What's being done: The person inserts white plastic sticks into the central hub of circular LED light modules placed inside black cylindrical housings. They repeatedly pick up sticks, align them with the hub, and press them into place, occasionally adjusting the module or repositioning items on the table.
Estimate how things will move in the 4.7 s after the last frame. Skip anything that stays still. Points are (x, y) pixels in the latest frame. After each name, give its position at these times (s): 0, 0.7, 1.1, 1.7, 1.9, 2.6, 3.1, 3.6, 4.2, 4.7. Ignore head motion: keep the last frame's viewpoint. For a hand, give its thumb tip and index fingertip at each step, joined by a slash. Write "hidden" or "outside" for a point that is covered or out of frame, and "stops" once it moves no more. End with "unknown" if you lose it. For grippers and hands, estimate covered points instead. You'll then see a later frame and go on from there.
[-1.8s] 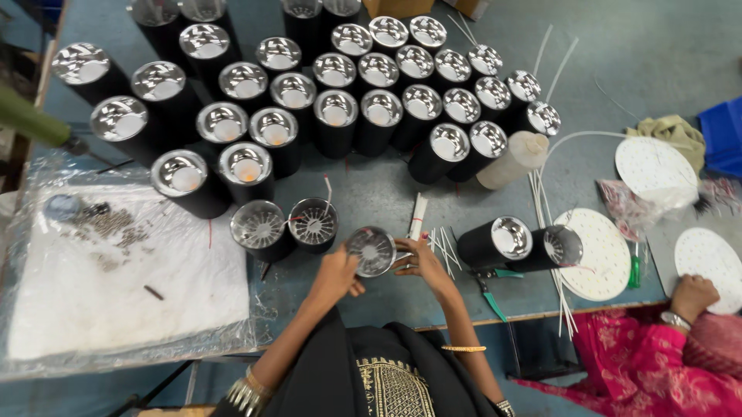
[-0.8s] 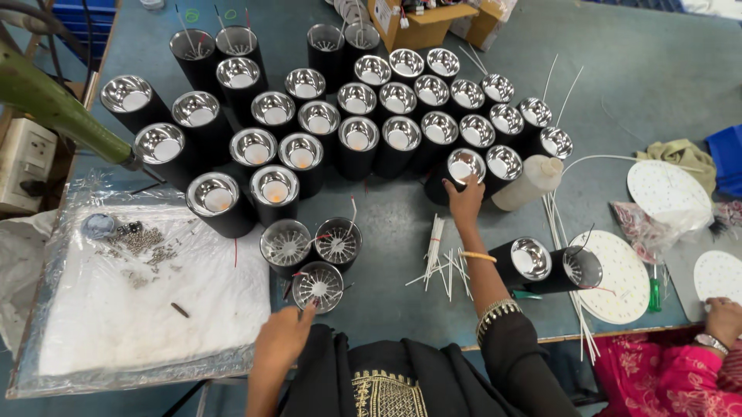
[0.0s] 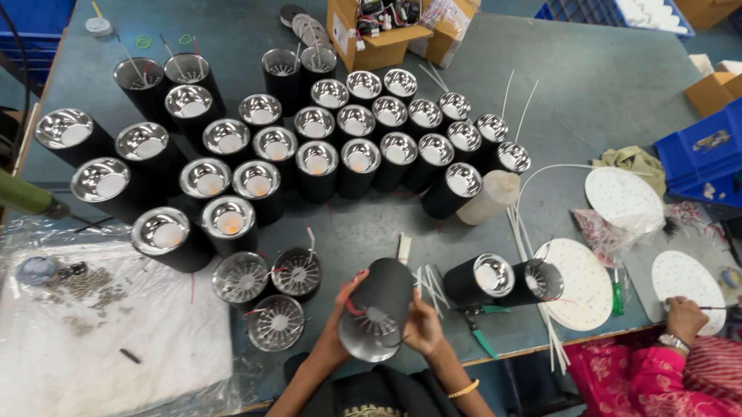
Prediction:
black cylindrical lamp housing: (378, 308) (352, 286) (348, 311) (357, 315) stops
black cylindrical lamp housing: (452, 190) (461, 183) (448, 199) (368, 256) (369, 247) stops
thin white plastic stick: hidden hidden hidden hidden hidden hidden hidden (413, 300) (411, 267) (410, 272)
left hand: (382, 339)/(352, 278) (366, 305)/(333, 272) (362, 333)/(328, 295) (476, 399)/(481, 349) outside/(587, 408) outside (368, 310)/(361, 299) (371, 310)/(370, 304) (371, 309)/(374, 300) (374, 309)/(377, 301)
right hand: (417, 289)/(395, 283) (428, 186)/(480, 194) (432, 198)/(462, 201) (380, 244)/(347, 254) (382, 244)/(346, 260) (433, 312)/(432, 311) (415, 307)/(421, 308) (417, 306)/(415, 304) (396, 285)/(391, 281) (394, 291)/(390, 286)

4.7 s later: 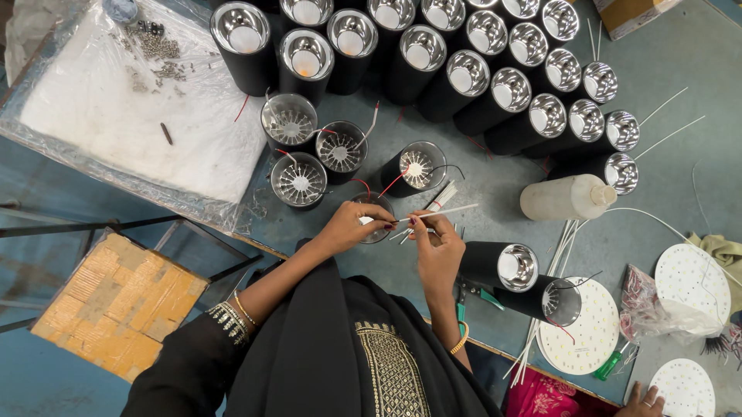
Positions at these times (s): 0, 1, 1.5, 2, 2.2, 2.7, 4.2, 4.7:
thin white plastic stick: (442, 212) (401, 221) (381, 210) (376, 212) (369, 214) (379, 223) (373, 228) (369, 233)
left hand: (387, 225)/(393, 220) (371, 232)/(372, 228) (366, 223)/(371, 217) (372, 217)/(372, 210) (373, 219)/(374, 210) (364, 229)/(367, 226) (372, 233)/(373, 226) (364, 232)/(371, 229)
right hand: (416, 219)/(414, 213) (380, 230)/(381, 223) (377, 226)/(381, 225) (370, 224)/(379, 217) (378, 228)/(380, 209) (384, 225)/(385, 221) (384, 228)/(381, 220) (380, 236)/(380, 234)

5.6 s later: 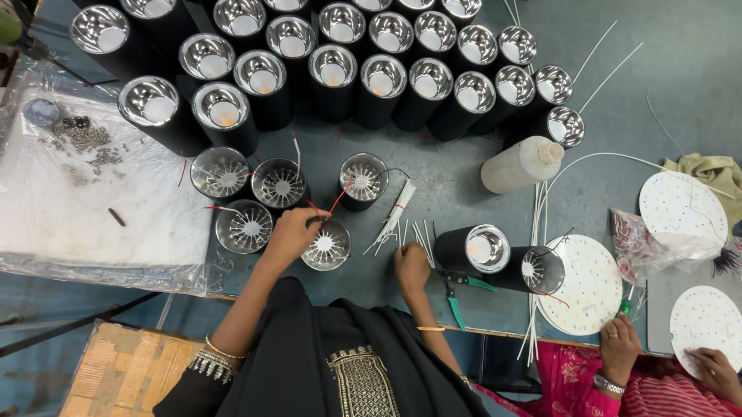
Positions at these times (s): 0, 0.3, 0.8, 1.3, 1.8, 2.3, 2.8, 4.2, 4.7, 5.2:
thin white plastic stick: hidden hidden (419, 232) (402, 200) (390, 214) (357, 221) (356, 209) (331, 213) (325, 215) hidden
left hand: (322, 224)/(327, 212) (331, 235)/(339, 225) (332, 219)/(338, 210) (337, 226)/(349, 214) (339, 227)/(349, 215) (333, 232)/(336, 224) (336, 226)/(335, 221) (329, 228)/(329, 221) (327, 224)/(326, 215) (325, 226)/(324, 213)
right hand: (398, 248)/(404, 249) (397, 244)/(404, 247) (421, 242)/(416, 243) (382, 210)/(379, 201) (367, 219)/(367, 213) (347, 225)/(344, 217) (348, 224)/(356, 221) (328, 221)/(335, 219) (329, 218)/(325, 205) (398, 225)/(399, 220)

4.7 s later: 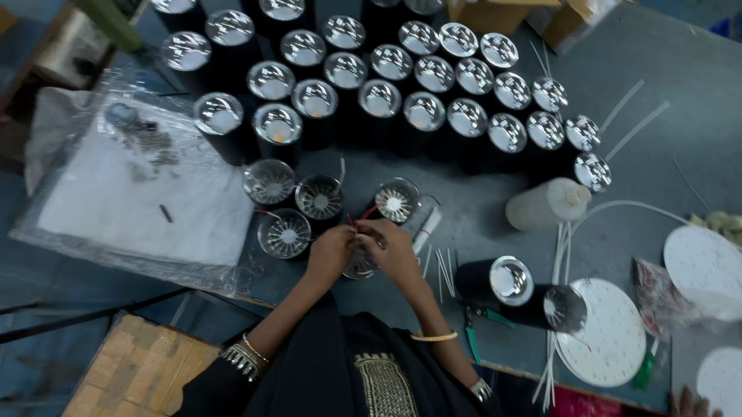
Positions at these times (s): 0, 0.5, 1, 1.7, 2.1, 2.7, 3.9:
left hand: (354, 243)/(355, 234) (357, 243)/(357, 231) (366, 242)/(368, 233) (366, 246)/(373, 231) stops
right hand: (362, 236)/(359, 223) (422, 251)/(423, 247) (412, 263)/(416, 259) (401, 245)/(396, 239) (378, 238)/(374, 233) (429, 263)/(432, 262) (380, 233)/(376, 231)

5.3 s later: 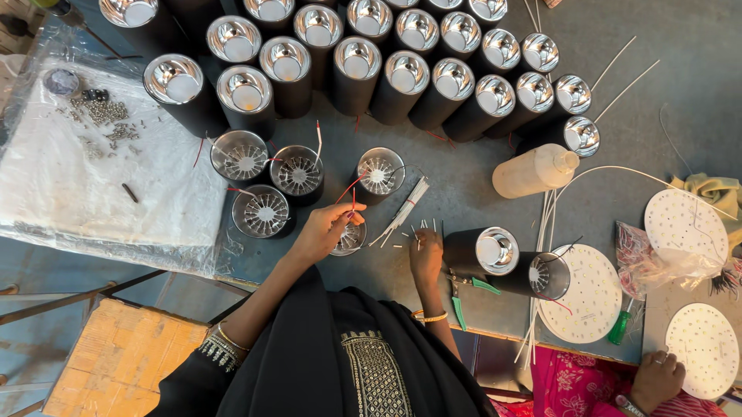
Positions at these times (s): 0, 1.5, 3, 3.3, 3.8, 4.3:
tied bundle of white sticks: (406, 207) (429, 198) (421, 199) stops
left hand: (351, 214)/(363, 205) (356, 215)/(368, 209) (359, 230)/(370, 224) (356, 223)/(362, 209) (357, 217)/(366, 217) (349, 222)/(366, 201)
right hand: (414, 235)/(417, 225) (406, 216)/(404, 211) (385, 216)/(385, 220) (366, 219)/(366, 219) (407, 215)/(405, 206) (398, 214)/(396, 206)

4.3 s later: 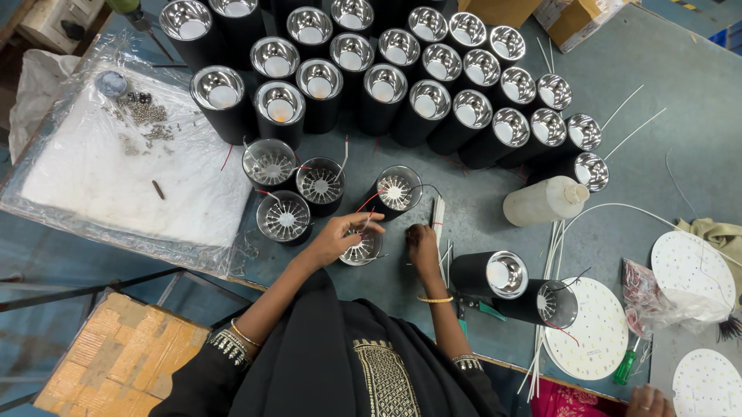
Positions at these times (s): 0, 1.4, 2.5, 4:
left hand: (364, 236)/(382, 217) (375, 242)/(381, 248) (376, 242)/(385, 243) (374, 238)/(374, 227)
right hand: (410, 234)/(408, 226) (397, 230)/(392, 224) (398, 231)/(394, 224) (395, 232)/(389, 228)

